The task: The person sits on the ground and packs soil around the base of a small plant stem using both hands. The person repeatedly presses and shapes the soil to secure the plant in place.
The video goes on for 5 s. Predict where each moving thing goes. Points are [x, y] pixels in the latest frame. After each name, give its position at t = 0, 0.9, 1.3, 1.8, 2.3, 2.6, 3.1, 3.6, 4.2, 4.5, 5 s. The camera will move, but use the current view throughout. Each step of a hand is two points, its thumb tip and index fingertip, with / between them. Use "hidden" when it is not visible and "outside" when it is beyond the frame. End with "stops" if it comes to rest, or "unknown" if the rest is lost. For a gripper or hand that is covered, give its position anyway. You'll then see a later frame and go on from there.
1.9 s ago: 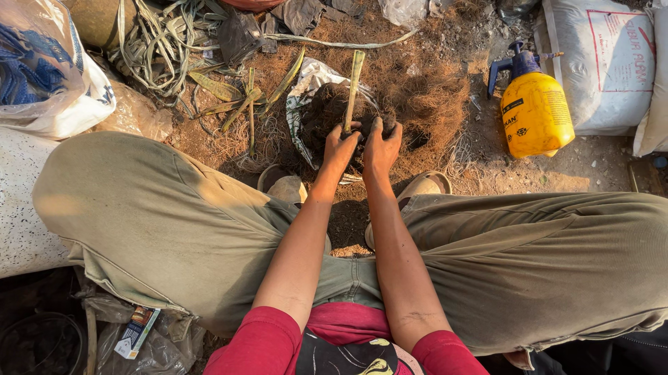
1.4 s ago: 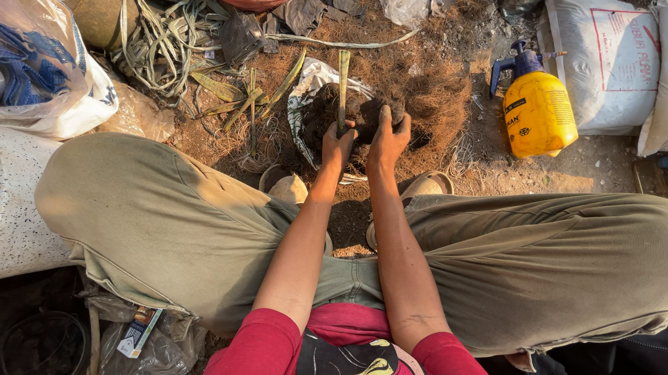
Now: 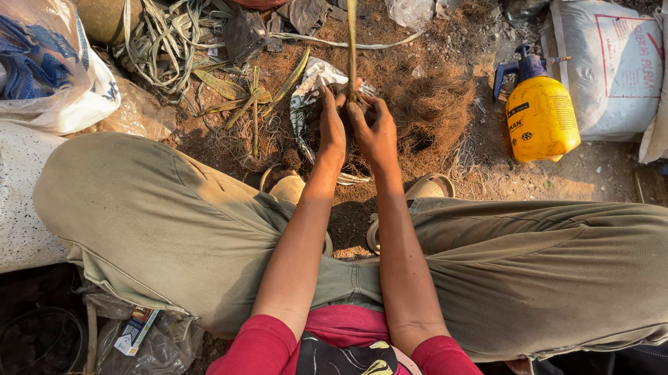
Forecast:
plant stem with soil ball: [352, 96] [386, 113] [381, 119] [379, 114] [385, 117] [377, 108] [377, 113] [376, 120] [365, 120] [368, 122] [371, 118]
left hand: [321, 91]/[358, 86] [323, 91]/[358, 86] [329, 93]/[359, 90] [338, 95]/[362, 95] [368, 105]/[376, 109] [364, 102]/[363, 99] [358, 105]/[361, 97] [346, 109]/[355, 117] [329, 112]/[346, 119] [333, 110]/[341, 113] [336, 111]/[349, 116]
right hand: [350, 106]/[360, 98] [385, 102]/[379, 116] [381, 107]/[378, 107] [386, 99]/[371, 102] [389, 105]/[379, 108] [378, 108]/[366, 100] [369, 114]/[355, 115] [369, 111]/[361, 113] [360, 118]/[352, 114] [368, 109]/[356, 121] [372, 114]/[363, 112]

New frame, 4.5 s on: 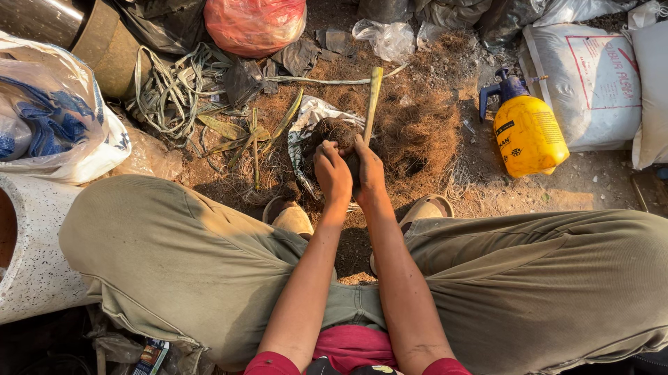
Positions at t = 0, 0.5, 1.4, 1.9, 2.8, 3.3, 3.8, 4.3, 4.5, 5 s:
plant stem with soil ball: [361, 151] [364, 147] [362, 143] [335, 135] [275, 154] [279, 156] [281, 144] [322, 139] [329, 140] [345, 139]
left hand: [328, 143]/[335, 145] [330, 143]/[343, 146] [350, 140]/[348, 142] [348, 134]/[332, 142] [285, 152]/[272, 158] [289, 153]/[271, 158] [292, 138]/[278, 142] [333, 137]/[322, 140] [340, 137]/[323, 140] [352, 142]/[346, 148]
right hand: [360, 139]/[349, 151] [364, 144]/[355, 142] [376, 135]/[353, 138] [380, 134]/[359, 142] [285, 200]/[295, 180] [286, 201]/[295, 185] [299, 173]/[313, 148] [356, 147]/[354, 144] [352, 143]/[358, 142] [368, 142]/[379, 152]

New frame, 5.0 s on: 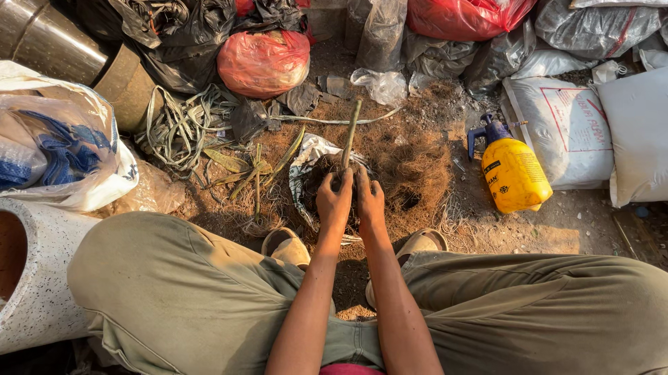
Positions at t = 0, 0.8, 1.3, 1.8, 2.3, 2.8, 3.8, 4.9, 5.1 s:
plant stem with soil ball: [342, 171] [323, 173] [319, 175] [317, 171] [293, 175] [304, 168] [324, 165] [336, 170] [336, 172]
left hand: [349, 174]/[343, 179] [334, 173]/[333, 174] [333, 172]/[330, 176] [334, 174]/[329, 176] [306, 170]/[299, 171] [318, 167]/[308, 164] [333, 168]/[334, 167] [354, 174]/[343, 175] [349, 173]/[332, 172]
right hand: [364, 174]/[374, 182] [380, 177]/[362, 178] [366, 173]/[374, 176] [372, 173]/[365, 173] [387, 181]/[398, 173] [360, 173]/[360, 166] [356, 166]/[348, 165] [365, 164]/[359, 173] [371, 165]/[364, 173]

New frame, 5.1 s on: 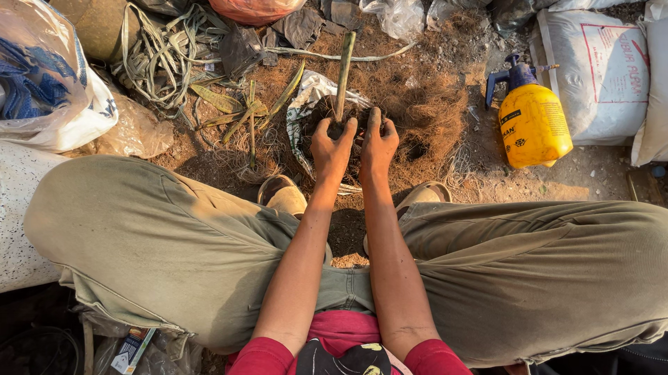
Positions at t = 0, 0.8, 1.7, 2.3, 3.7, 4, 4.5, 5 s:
plant stem with soil ball: [338, 119] [326, 135] [321, 120] [355, 117] [369, 128] [357, 128] [368, 131] [368, 130]
left hand: [353, 120]/[334, 119] [341, 137]/[327, 143] [314, 109]/[310, 100] [360, 112]/[360, 112] [349, 115]/[354, 116] [328, 112]/[345, 117] [342, 114]/[354, 122] [346, 118]/[347, 120]
right hand: [378, 112]/[369, 121] [383, 118]/[387, 109] [341, 125]/[337, 116] [376, 119]/[354, 123] [366, 116]/[352, 125] [351, 125]/[344, 121] [363, 120]/[353, 123] [363, 124]/[355, 122]

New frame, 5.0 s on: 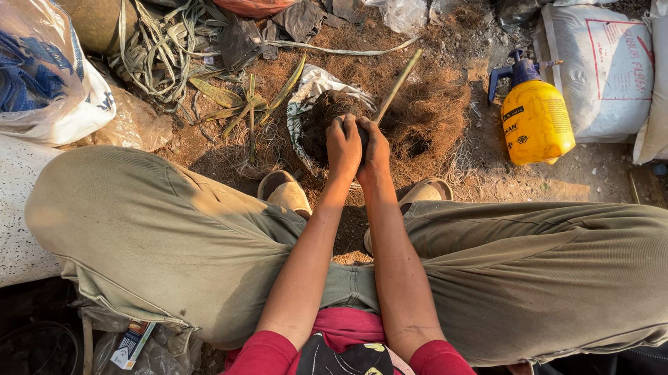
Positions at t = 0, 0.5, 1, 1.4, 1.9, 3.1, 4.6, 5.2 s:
plant stem with soil ball: [371, 127] [368, 124] [373, 127] [369, 123] [379, 126] [374, 124] [346, 121] [385, 122]
left hand: [349, 115]/[350, 118] [341, 114]/[346, 122] [345, 119]/[346, 118] [335, 112]/[347, 115] [353, 115]/[358, 114] [346, 116]/[354, 119] [359, 118]/[354, 131] [373, 113]/[367, 106]
right hand: [366, 121]/[358, 119] [371, 119]/[358, 119] [368, 121]/[362, 123] [373, 114]/[363, 114] [379, 111]/[371, 116] [377, 108]/[366, 114] [372, 114]/[353, 119] [380, 116]/[372, 125]

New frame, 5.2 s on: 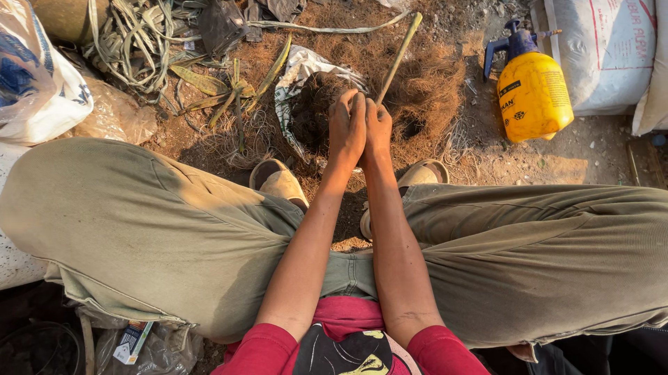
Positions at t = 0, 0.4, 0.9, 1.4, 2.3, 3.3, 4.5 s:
plant stem with soil ball: [374, 106] [367, 96] [386, 105] [387, 107] [376, 105] [332, 85] [331, 87]
dark soil clump: hidden hidden hidden [411, 129] [432, 125] hidden hidden
left hand: [361, 97]/[354, 90] [375, 99]/[365, 98] [394, 106]/[382, 102] [393, 110]/[380, 106] [383, 106]/[369, 100] [338, 93]/[334, 92] [327, 85]/[331, 85]
right hand: [369, 99]/[361, 109] [389, 103]/[374, 102] [410, 135]/[423, 129] [409, 118]/[415, 121] [444, 118]/[446, 119] [356, 85]/[348, 77] [349, 89]/[345, 86]

